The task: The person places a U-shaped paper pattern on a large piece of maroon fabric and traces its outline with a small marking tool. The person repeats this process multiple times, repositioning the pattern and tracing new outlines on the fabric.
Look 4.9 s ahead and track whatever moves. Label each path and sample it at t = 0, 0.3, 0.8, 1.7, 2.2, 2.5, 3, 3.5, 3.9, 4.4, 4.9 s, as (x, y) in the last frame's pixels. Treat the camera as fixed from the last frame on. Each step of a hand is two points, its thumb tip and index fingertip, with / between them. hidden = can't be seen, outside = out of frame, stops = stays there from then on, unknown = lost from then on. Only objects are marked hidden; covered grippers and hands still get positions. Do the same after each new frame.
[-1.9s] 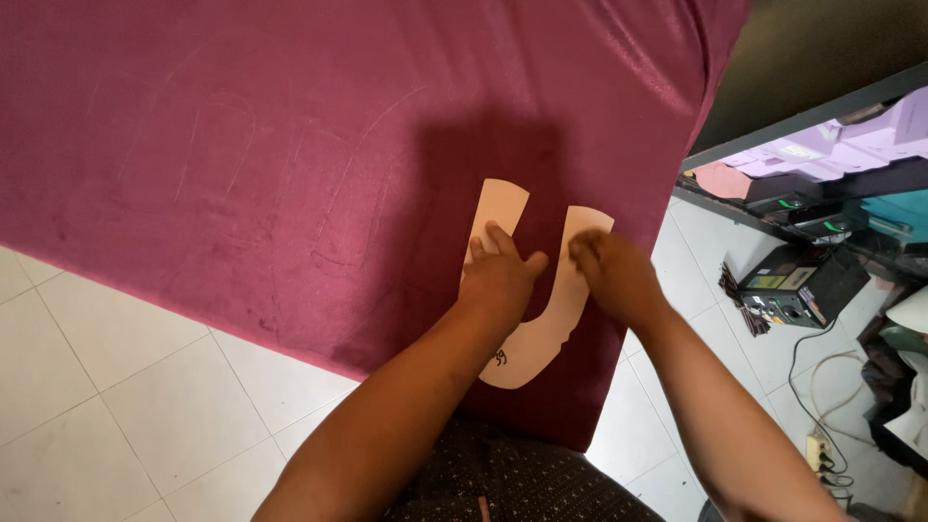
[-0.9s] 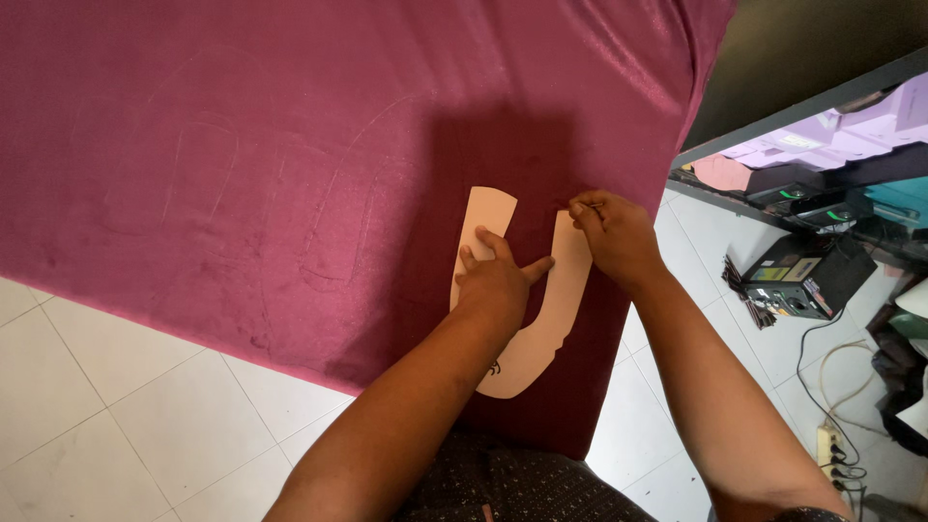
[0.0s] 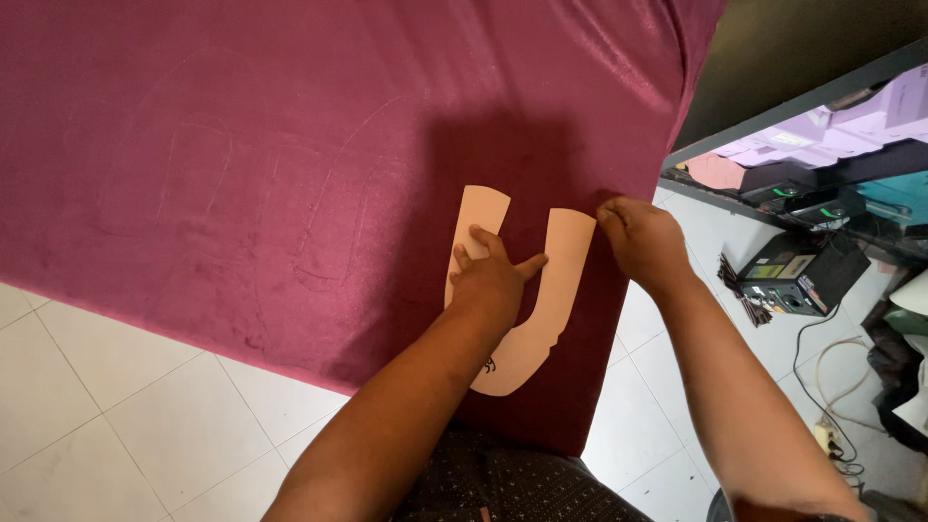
U-shaped paper pattern marked 39: (518, 344) (516, 342) (503, 315) (503, 315) (503, 315) (503, 315) (499, 316) (502, 317) (512, 326) (513, 340) (520, 343)
thin marking tool: (605, 212) (608, 224) (560, 341) (513, 386) (519, 394) (544, 349) (534, 327) (541, 345) (556, 309) (577, 264) (563, 226)
left hand: (473, 313)/(541, 253) (472, 313)/(538, 259) (509, 346)/(524, 333) (459, 370)/(463, 369) (477, 370)/(472, 364) (480, 344)/(481, 336) (463, 340)/(487, 325) (457, 337)/(488, 326) (486, 334)/(497, 331) (488, 343)/(525, 323) (487, 344)/(542, 302)
right hand: (603, 213)/(605, 211) (621, 222)/(617, 224) (582, 349)/(559, 342) (526, 392)/(517, 372) (532, 410)/(525, 385) (560, 367)/(558, 355) (527, 328)/(531, 320) (536, 350)/(541, 344) (563, 314)/(560, 306) (572, 262)/(573, 256) (567, 218)/(570, 214)

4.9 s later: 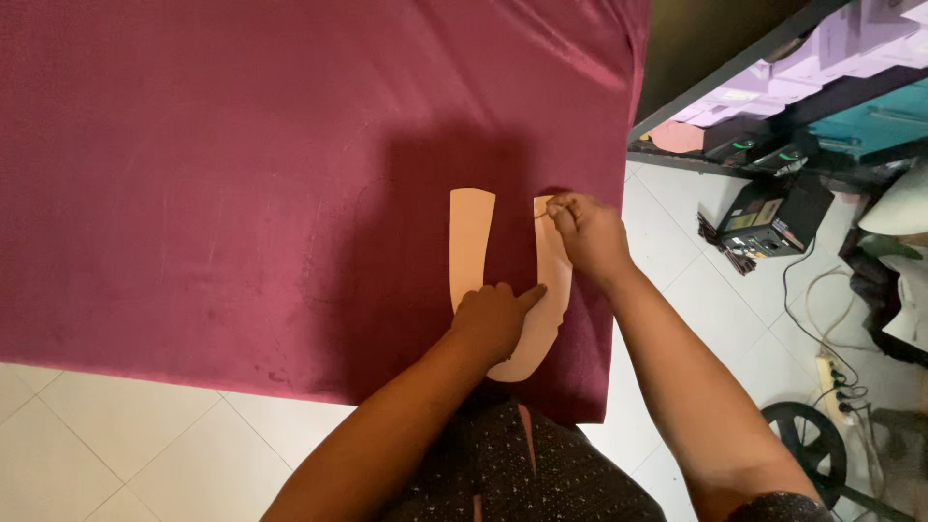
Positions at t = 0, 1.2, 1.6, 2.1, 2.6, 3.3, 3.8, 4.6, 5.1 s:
thin marking tool: (548, 212) (586, 207) (582, 244) (569, 310) (566, 315) (567, 312) (565, 321) (567, 326) (532, 371)
left hand: (498, 337)/(543, 287) (513, 333)/(546, 249) (513, 331)/(545, 248) (509, 320)/(547, 262) (516, 320)/(539, 293) (515, 320)/(537, 291) (514, 317)/(538, 289) (507, 340)/(516, 312) (494, 343)/(496, 326)
right hand: (551, 204)/(552, 200) (591, 215)/(589, 210) (582, 249)/(578, 248) (569, 312)/(570, 306) (567, 316)/(567, 311) (568, 305)/(567, 304) (564, 332)/(564, 323) (568, 335)/(566, 335) (532, 376)/(531, 373)

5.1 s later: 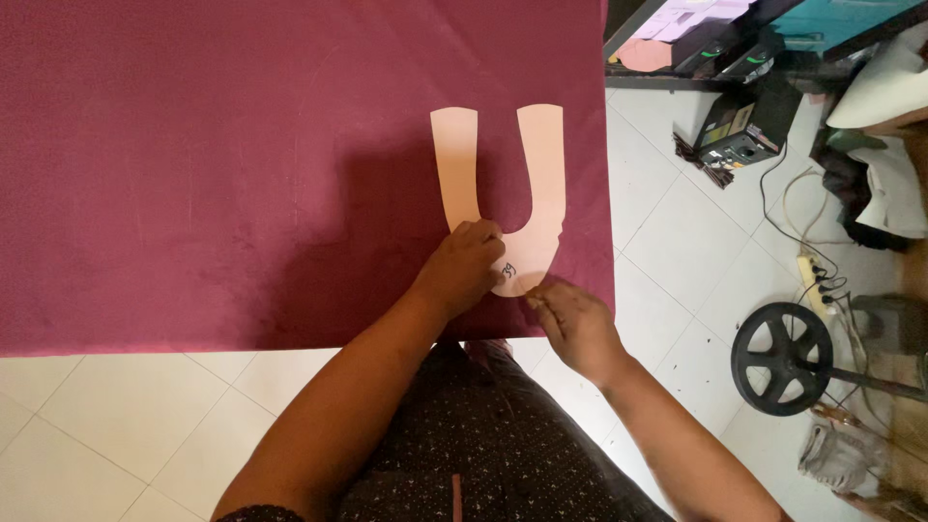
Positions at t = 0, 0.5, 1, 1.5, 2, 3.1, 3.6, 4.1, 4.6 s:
U-shaped paper pattern marked 39: (513, 249) (513, 248) (519, 245) (522, 245) (521, 247) (529, 237) (531, 233) (519, 231) (520, 238)
thin marking tool: (536, 297) (532, 295) (537, 294) (528, 288) (557, 282) (523, 254) (491, 231) (507, 264) (520, 251)
left hand: (495, 278)/(495, 261) (485, 267)/(504, 250) (486, 260)/(503, 246) (494, 254)/(505, 242) (492, 272)/(500, 256) (530, 295)/(528, 288) (533, 293)/(523, 279) (533, 296)/(523, 280) (520, 299)/(505, 259)
right hand: (537, 301)/(536, 300) (531, 302)/(528, 297) (534, 300)/(530, 294) (519, 291)/(517, 285) (554, 284)/(552, 291) (533, 258)/(525, 252) (496, 235)/(490, 233) (506, 256)/(503, 255) (534, 253)/(525, 255)

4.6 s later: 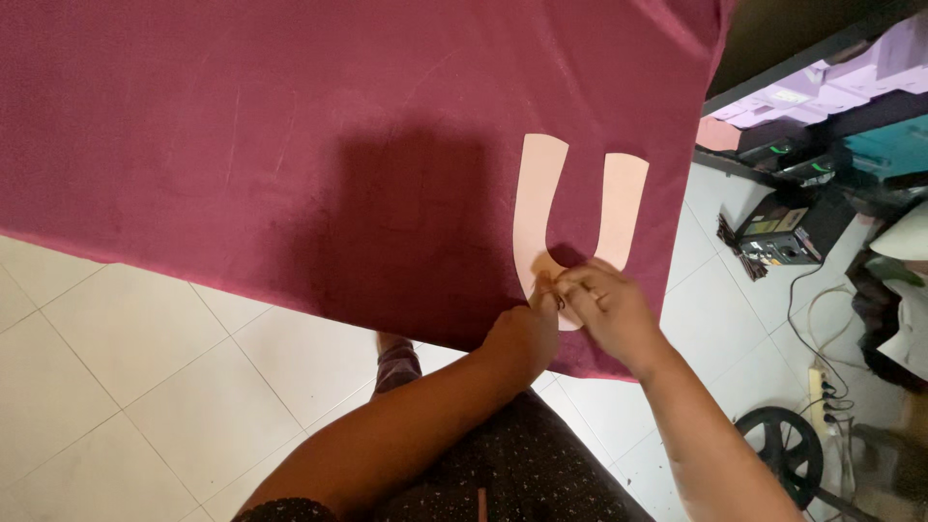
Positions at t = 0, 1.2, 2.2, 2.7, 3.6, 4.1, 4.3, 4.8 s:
U-shaped paper pattern marked 39: (557, 273) (570, 280) (553, 268) (596, 297) (694, 177) (779, 139) (721, 146) (625, 138)
thin marking tool: (560, 286) (615, 280) (592, 296) (679, 369) hidden hidden hidden (681, 222)
left hand: (541, 331)/(535, 289) (532, 303)/(543, 297) (517, 236)/(506, 219) (540, 295)/(565, 289) (457, 285)/(463, 247) stops
right hand: (573, 290)/(563, 291) (623, 279)/(619, 280) (583, 294)/(572, 281) (688, 342)/(644, 343) (703, 284)/(699, 288) (736, 281)/(729, 276) (728, 270)/(720, 271) (658, 216)/(659, 236)

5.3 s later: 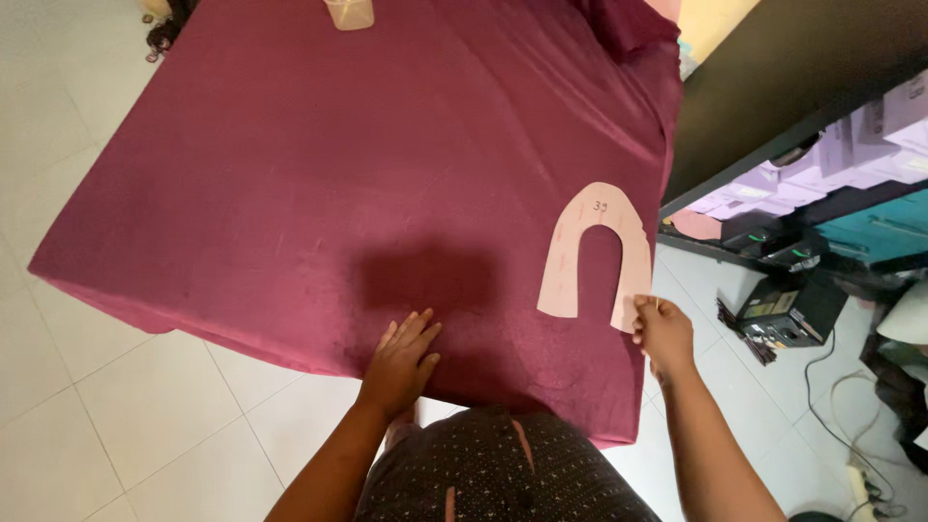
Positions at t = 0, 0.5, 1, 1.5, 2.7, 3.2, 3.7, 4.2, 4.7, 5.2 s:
U-shaped paper pattern marked 39: (600, 215) (569, 219) stops
thin marking tool: (654, 302) (569, 376) (572, 385) (441, 424) (291, 356) (234, 368) (223, 367) (187, 368) (140, 360) (121, 353)
large maroon fabric: (384, 188) (384, 188) (384, 188) (374, 178) (380, 180) (327, 141) (319, 131) (322, 135) (313, 128) (326, 137)
left hand: (436, 357)/(438, 325) (358, 337)/(362, 304) (279, 294)/(283, 263) (295, 300)/(306, 266) (197, 149)/(203, 139) (225, 96)/(219, 114) (211, 102)/(198, 116) (185, 93)/(168, 104) (178, 91)/(154, 96) (191, 92)/(183, 109)
right hand: (640, 300)/(634, 303) (554, 379)/(572, 365) (554, 388)/(576, 370) (429, 408)/(441, 393) (275, 333)/(274, 366) (240, 348)/(222, 368) (220, 352)/(212, 365) (182, 351)/(177, 361) (141, 336)/(130, 360) (125, 325)/(104, 343)

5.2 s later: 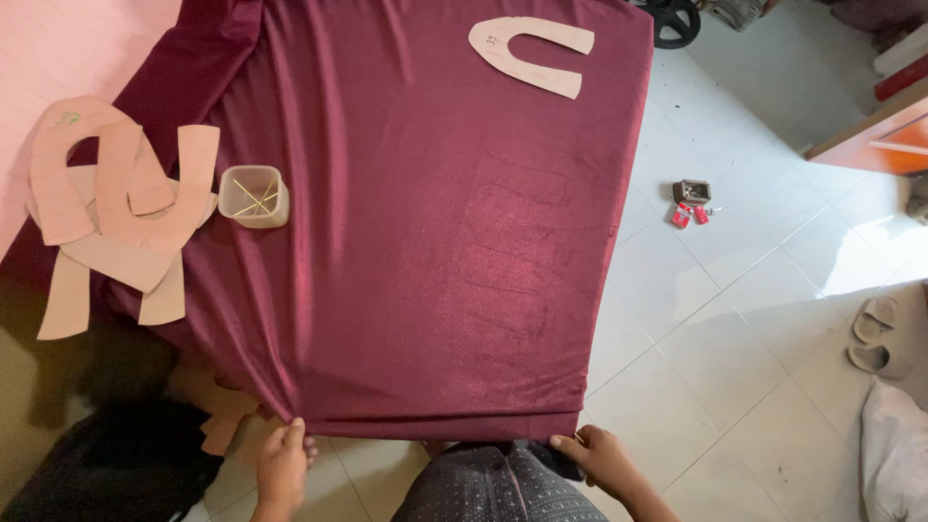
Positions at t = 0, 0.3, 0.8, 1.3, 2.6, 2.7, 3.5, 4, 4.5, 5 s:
thin marking tool: (580, 436) (572, 445) (569, 399) (567, 355) (554, 368) (545, 370) (689, 310) (698, 248) (691, 146) (614, 47)
large maroon fabric: (409, 218) (403, 213) (414, 228) (434, 209) (423, 208) (422, 209) (381, 209) (394, 206) stops
left hand: (301, 408)/(315, 425) (347, 384)/(356, 379) (343, 409)/(352, 416) (218, 298)/(222, 322) (163, 318)/(158, 343) (188, 326)/(146, 341) (487, 329)/(462, 301) (460, 335)/(430, 321) (565, 190)/(535, 175) (565, 192)/(532, 189)
right hand: (555, 439)/(569, 459) (551, 457)/(553, 461) (550, 488)/(547, 487) (553, 367)/(564, 329) (545, 384)/(549, 340) (540, 384)/(545, 338) (681, 311)/(666, 304) (691, 249)/(678, 249) (686, 150)/(675, 152) (610, 56)/(596, 47)

